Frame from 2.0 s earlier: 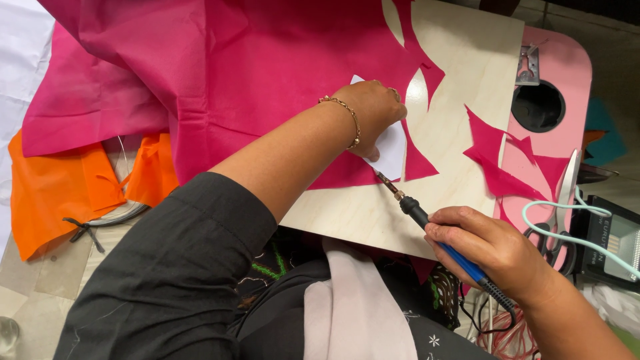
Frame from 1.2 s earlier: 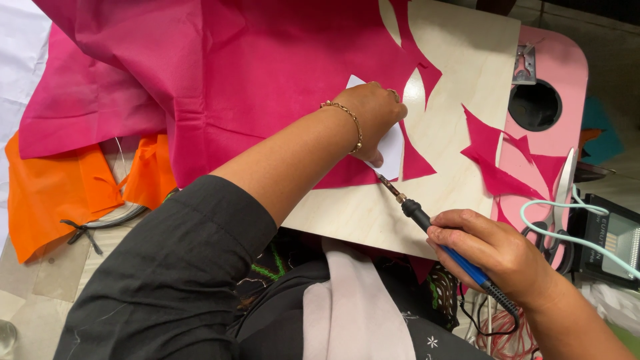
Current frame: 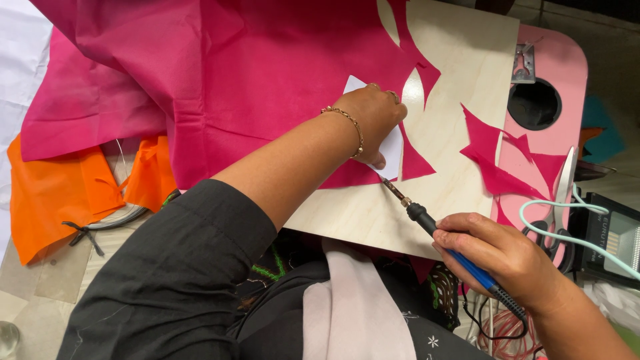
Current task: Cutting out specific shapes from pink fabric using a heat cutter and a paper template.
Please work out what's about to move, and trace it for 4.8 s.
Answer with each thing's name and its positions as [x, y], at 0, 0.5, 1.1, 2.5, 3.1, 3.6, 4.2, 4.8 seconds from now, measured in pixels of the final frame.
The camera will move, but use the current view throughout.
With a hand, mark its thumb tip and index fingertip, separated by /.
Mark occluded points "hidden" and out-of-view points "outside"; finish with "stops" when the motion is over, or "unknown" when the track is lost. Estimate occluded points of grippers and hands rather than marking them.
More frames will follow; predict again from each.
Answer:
blue and black heat cutter: [450, 248] [453, 251] [455, 253] [464, 254] [484, 213] [475, 206] stops
left hand: [380, 170]/[390, 123] [383, 172]/[390, 124] [384, 177]/[392, 123] [383, 175]/[390, 125] [388, 174]/[377, 133] [386, 173]/[380, 131] stops
right hand: [442, 245]/[442, 238] [443, 248]/[446, 240] [447, 250]/[447, 243] [455, 257]/[459, 243] [488, 222]/[497, 214] [482, 212]/[484, 206] [480, 208]/[483, 203] [479, 207]/[482, 202]

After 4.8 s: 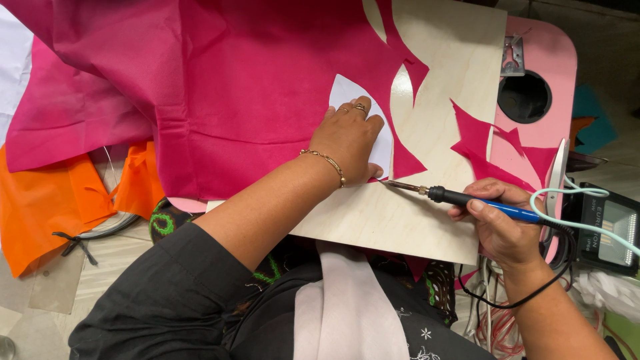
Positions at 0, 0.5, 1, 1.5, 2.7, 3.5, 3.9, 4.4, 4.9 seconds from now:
blue and black heat cutter: [466, 201] [467, 200] [469, 199] [471, 199] [473, 197] [476, 197] [477, 197] [479, 206] [430, 124]
left hand: [380, 175]/[372, 129] [380, 175]/[373, 129] [381, 175]/[373, 128] [379, 174]/[374, 136] [380, 177]/[374, 138] [380, 176]/[374, 137] [379, 175]/[373, 138] [377, 177]/[366, 155] [376, 178]/[371, 101]
right hand: [472, 206]/[476, 200] [474, 205]/[477, 199] [477, 202]/[479, 197] [479, 203]/[482, 198] [480, 201]/[482, 195] [484, 200]/[485, 196] [484, 199]/[487, 195] [481, 211]/[488, 205] [395, 144]/[415, 126]

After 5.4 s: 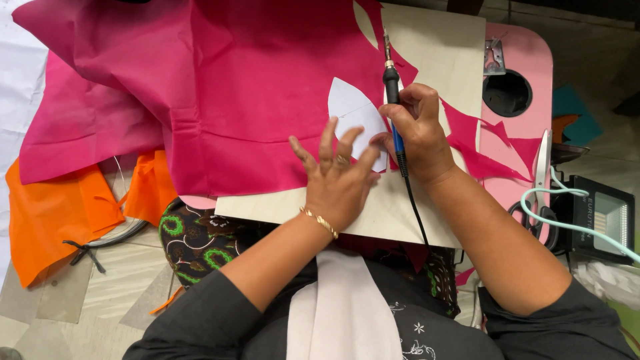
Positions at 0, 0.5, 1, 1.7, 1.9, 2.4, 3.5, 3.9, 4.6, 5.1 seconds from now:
blue and black heat cutter: [394, 108] [390, 112] [391, 110] [391, 109] [391, 108] [431, 87] [375, 28] [366, 29] [357, 26] [354, 26]
left hand: [374, 176]/[374, 151] [395, 208]/[383, 178] [361, 193]/[350, 170] [371, 182]/[343, 132] [388, 184]/[360, 136] [400, 163]/[361, 120] [412, 169]/[360, 118] [414, 167]/[359, 118] [414, 166]/[360, 118] [412, 156]/[358, 112]
right hand: [370, 133]/[384, 108] [368, 135]/[381, 113] [370, 137]/[382, 114] [370, 136]/[383, 114] [369, 135]/[382, 113] [413, 85]/[429, 78] [365, 36]/[368, 36] [351, 42]/[357, 40] [348, 40]/[350, 41] [345, 42]/[346, 42]

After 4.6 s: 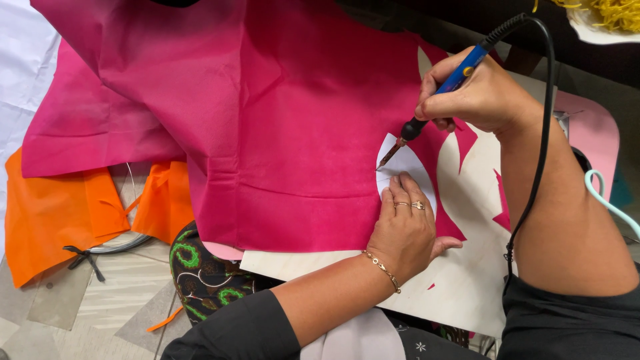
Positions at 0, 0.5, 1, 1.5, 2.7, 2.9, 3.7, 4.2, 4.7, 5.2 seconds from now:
blue and black heat cutter: [438, 102] [435, 101] [436, 99] [435, 100] [439, 90] [440, 90] [444, 84] [447, 81] [449, 78] [450, 76]
left hand: [462, 245]/[411, 183] [464, 236]/[411, 178] [465, 232]/[411, 179] [465, 232]/[409, 179] [465, 224]/[408, 172] [464, 223]/[407, 174] [463, 221]/[409, 176] stops
right hand: [424, 114]/[426, 115] [420, 116]/[422, 116] [420, 113]/[421, 112] [419, 118]/[424, 117] [423, 106]/[425, 105] [423, 105]/[427, 104] [425, 97]/[431, 98] [430, 95]/[434, 96] [433, 92]/[434, 91] [435, 89]/[438, 89]

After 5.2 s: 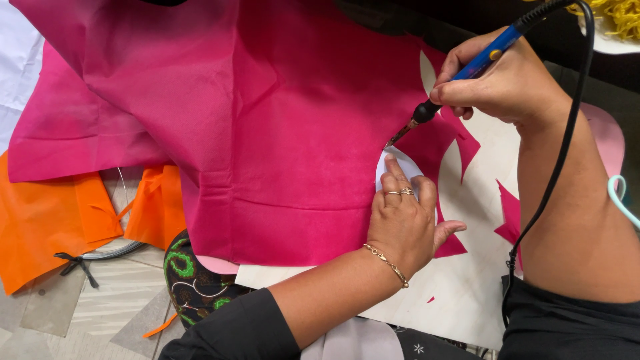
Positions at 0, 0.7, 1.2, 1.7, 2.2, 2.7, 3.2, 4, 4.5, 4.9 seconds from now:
blue and black heat cutter: [454, 84] [459, 81] [463, 78] [463, 77] [463, 76] [470, 81] [538, 188] [608, 182] [580, 174] [583, 192]
left hand: [464, 227]/[415, 183] [466, 225]/[424, 169] [464, 220]/[425, 166] [463, 223]/[421, 166] [463, 223]/[420, 166] [462, 222]/[415, 167] [445, 211]/[404, 163] [423, 223]/[409, 173] [424, 223]/[410, 171] [405, 206]/[395, 162]
right hand: [439, 96]/[442, 97] [440, 94]/[444, 95] [441, 92]/[446, 94] [442, 90]/[447, 93] [441, 89]/[448, 91] [445, 93]/[453, 92] [510, 167]/[523, 161] [620, 178]/[596, 175] [583, 177]/[571, 177] [526, 218]/[525, 200]

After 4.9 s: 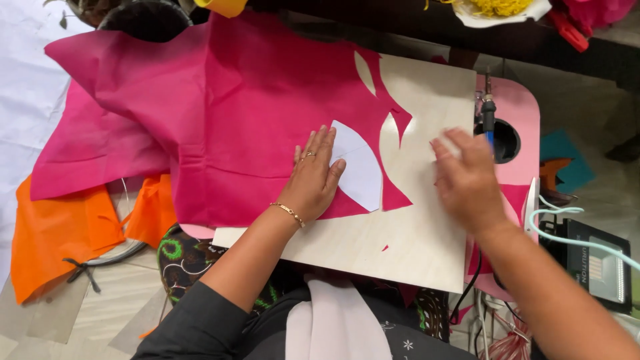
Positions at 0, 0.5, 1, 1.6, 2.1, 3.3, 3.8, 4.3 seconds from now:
blue and black heat cutter: [489, 125] [489, 125] [489, 125] [489, 125] [489, 125] [495, 133] [431, 151] [397, 147]
left hand: [343, 162]/[334, 131] [314, 167]/[304, 135] [321, 130]/[325, 109] [330, 105]/[342, 92] [350, 163]/[345, 146] [361, 179]/[348, 140] stops
right hand: [439, 158]/[433, 142] [335, 184]/[330, 159] [335, 187]/[330, 161] [337, 188]/[330, 164] [340, 196]/[335, 173] [489, 137]/[501, 129] [419, 159]/[427, 146] [391, 153]/[393, 149]

